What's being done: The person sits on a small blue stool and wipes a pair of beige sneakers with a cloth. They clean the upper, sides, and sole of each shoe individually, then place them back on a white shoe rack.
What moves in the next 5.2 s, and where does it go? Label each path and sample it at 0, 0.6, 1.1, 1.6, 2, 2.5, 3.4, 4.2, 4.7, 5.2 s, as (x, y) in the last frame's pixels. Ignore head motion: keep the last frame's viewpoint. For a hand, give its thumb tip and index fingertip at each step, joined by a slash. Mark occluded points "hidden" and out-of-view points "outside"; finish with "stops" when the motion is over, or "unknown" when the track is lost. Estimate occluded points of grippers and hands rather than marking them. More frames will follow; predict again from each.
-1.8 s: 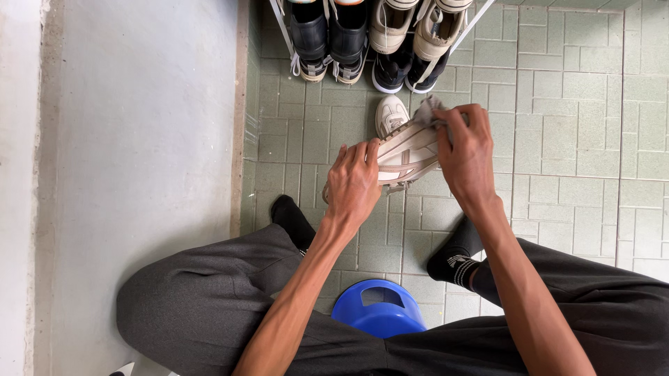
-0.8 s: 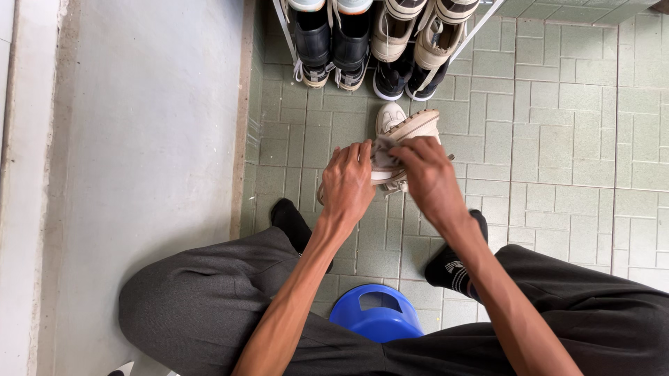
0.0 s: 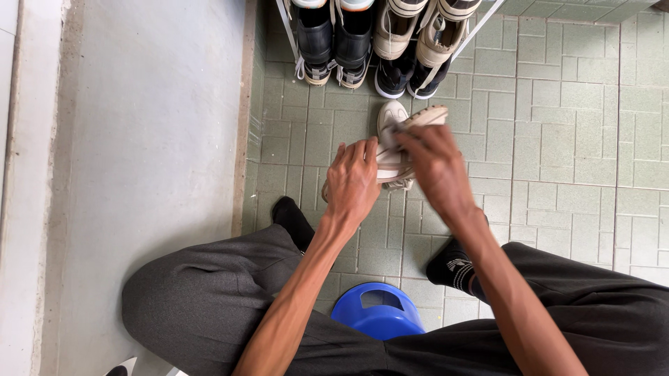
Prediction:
beige sneaker: (391, 159) (389, 160) (393, 158) (389, 154) (393, 150) (389, 153) (384, 154) (380, 164) (376, 157) (369, 155)
gray cloth: (393, 135) (393, 140) (433, 142) (388, 148) (411, 141) (408, 142) (367, 150) (391, 148) (406, 149) (398, 161)
left hand: (367, 163)/(372, 141) (367, 164)/(372, 140) (377, 179)/(368, 140) (363, 163)/(369, 138) (373, 163)/(376, 139) (371, 162)/(375, 140) (372, 165)/(372, 138) (384, 166)/(378, 140) (374, 161)/(364, 126) (366, 161)/(370, 124)
right hand: (415, 143)/(400, 131) (406, 191)/(383, 133) (429, 177)/(423, 127) (388, 158)/(393, 139) (411, 146)/(413, 137) (405, 149)/(408, 140) (379, 169)/(378, 155) (400, 161)/(392, 143) (412, 153)/(400, 139) (370, 185)/(389, 131)

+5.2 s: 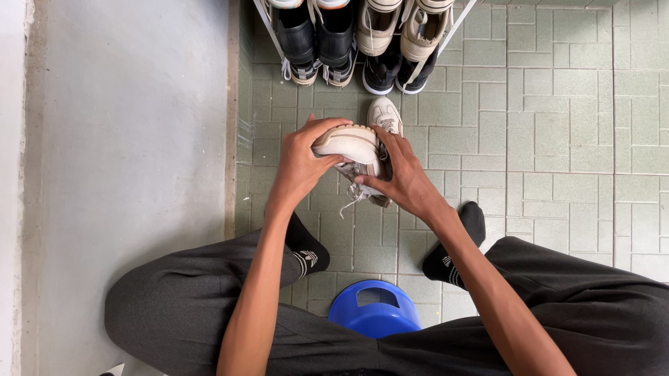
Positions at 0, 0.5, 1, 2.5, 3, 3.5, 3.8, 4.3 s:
beige sneaker: (353, 153) (381, 124) (369, 116) (400, 141) (398, 143) (397, 144) (381, 134) (377, 112)
gray cloth: (384, 157) (407, 148) (389, 145) (440, 93) (434, 93) (436, 88) (396, 108) (391, 126)
left hand: (350, 159)/(352, 122) (400, 190)/(345, 127) (385, 178)/(337, 129) (378, 197)/(364, 146) (376, 198)/(364, 150) (381, 199)/(363, 150) (378, 187)/(357, 147) (374, 177)/(359, 146)
right hand: (356, 183)/(374, 127) (386, 137)/(399, 122) (385, 146)/(389, 126) (436, 98)/(431, 89) (428, 107)/(422, 96) (431, 101)/(424, 89) (392, 130)/(385, 114) (395, 142)/(404, 107)

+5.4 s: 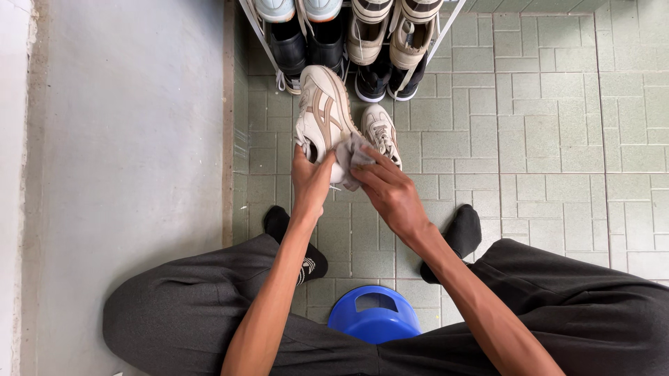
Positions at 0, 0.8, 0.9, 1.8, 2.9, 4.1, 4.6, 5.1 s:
beige sneaker: (326, 120) (333, 122) (333, 127) (357, 157) (349, 160) (363, 161) (370, 161) (371, 159)
gray cloth: (352, 160) (363, 142) (364, 140) (373, 141) (364, 132) (367, 123) (359, 130) (388, 131)
left hand: (335, 151)/(322, 140) (343, 146)/(328, 137) (344, 142)/(331, 142) (378, 184)/(346, 126) (377, 178)/(345, 130) (374, 192)/(347, 136) (351, 194)/(350, 139) (363, 190)/(353, 140)
right hand: (357, 184)/(354, 167) (354, 198)/(357, 148) (356, 194)/(359, 146) (385, 161)/(371, 125) (372, 157)/(368, 140) (380, 190)/(377, 124) (379, 184)/(360, 137) (390, 144)/(390, 126)

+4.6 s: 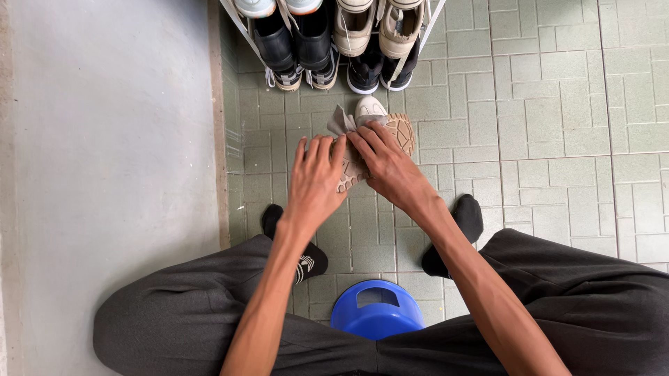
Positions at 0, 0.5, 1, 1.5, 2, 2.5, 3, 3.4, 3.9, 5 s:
beige sneaker: (362, 157) (362, 155) (371, 157) (369, 157) (373, 151) (365, 138) (377, 140) (358, 135) (358, 128) (376, 135)
gray cloth: (348, 125) (377, 125) (381, 115) (389, 102) (407, 89) (372, 110) (423, 87) (369, 107) (338, 137) (402, 115)
left hand: (345, 191)/(339, 135) (356, 187)/(342, 136) (363, 192)/(352, 137) (356, 194)/(342, 139) (355, 193)/(339, 140) (356, 182)/(329, 137) (364, 187)/(336, 138) (355, 175)/(320, 134) (347, 170)/(318, 137) (390, 202)/(347, 161)
right hand: (372, 180)/(350, 133) (380, 139)/(380, 119) (405, 120)/(394, 104) (402, 122)/(401, 106) (418, 112)/(413, 98) (390, 146)/(379, 124) (431, 112)/(424, 101) (392, 143)/(374, 123) (365, 174)/(342, 152) (344, 155)/(416, 110)

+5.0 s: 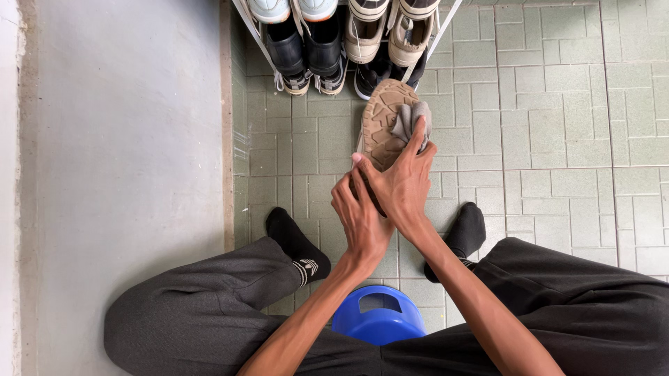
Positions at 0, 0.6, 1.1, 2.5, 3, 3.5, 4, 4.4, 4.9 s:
beige sneaker: (385, 141) (383, 148) (386, 169) (376, 154) (384, 147) (368, 141) (364, 140) (362, 154) (404, 112)
gray cloth: (412, 122) (395, 117) (364, 148) (400, 127) (437, 107) (430, 118) (378, 125) (394, 129) (428, 146)
left hand: (397, 208)/(356, 166) (364, 179)/(350, 144) (361, 197)/(347, 125) (358, 188)/(342, 130) (363, 186)/(343, 127) (353, 181)/(321, 127) (359, 176)/(326, 129) (367, 166)/(333, 121) (406, 205)/(373, 130)
right hand: (353, 160)/(425, 118) (383, 180)/(408, 109) (390, 182)/(371, 140) (426, 146)/(414, 131) (447, 132)/(437, 115) (436, 139)/(426, 119) (366, 189)/(367, 139) (380, 178)/(392, 135) (408, 121)/(439, 85)

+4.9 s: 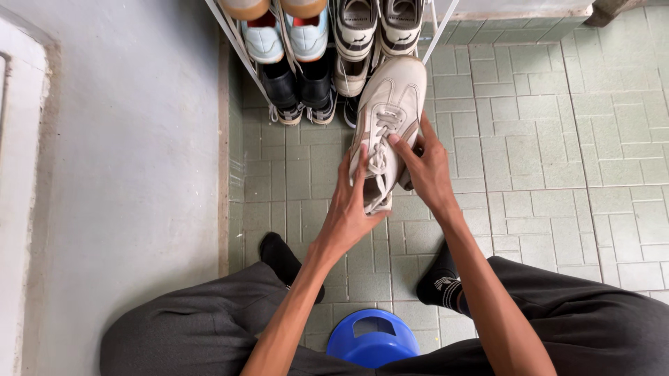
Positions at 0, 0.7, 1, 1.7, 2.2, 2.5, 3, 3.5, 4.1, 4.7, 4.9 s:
beige sneaker: (387, 131) (383, 33) outside outside outside outside outside hidden hidden hidden hidden
beige sneaker: (387, 175) (387, 175) (387, 175) (387, 175) (387, 175) (387, 175) (387, 175) (387, 175) (358, 109) (383, 129) (386, 125)
gray cloth: (412, 162) (407, 108) (419, 62) (412, 12) outside outside (416, 42) (384, 104) (366, 133) (391, 129) (390, 134)
left hand: (394, 217)/(360, 148) (388, 125)/(352, 55) (400, 77)/(369, 2) (388, 19)/outside (375, 1)/outside (374, 9)/outside (357, 50)/(345, 20) (355, 133)/(344, 112) (365, 153)/(358, 133) (368, 170)/(366, 156) (369, 172)/(366, 158)
right hand: (392, 139)/(419, 107) (400, 95)/(404, 42) (402, 98)/outside (387, 31)/outside (376, 7)/outside (380, 12)/outside (415, 40)/(430, 14) (380, 91)/(388, 75) (374, 129)/(377, 114) (389, 137)/(397, 121) (387, 139)/(389, 121)

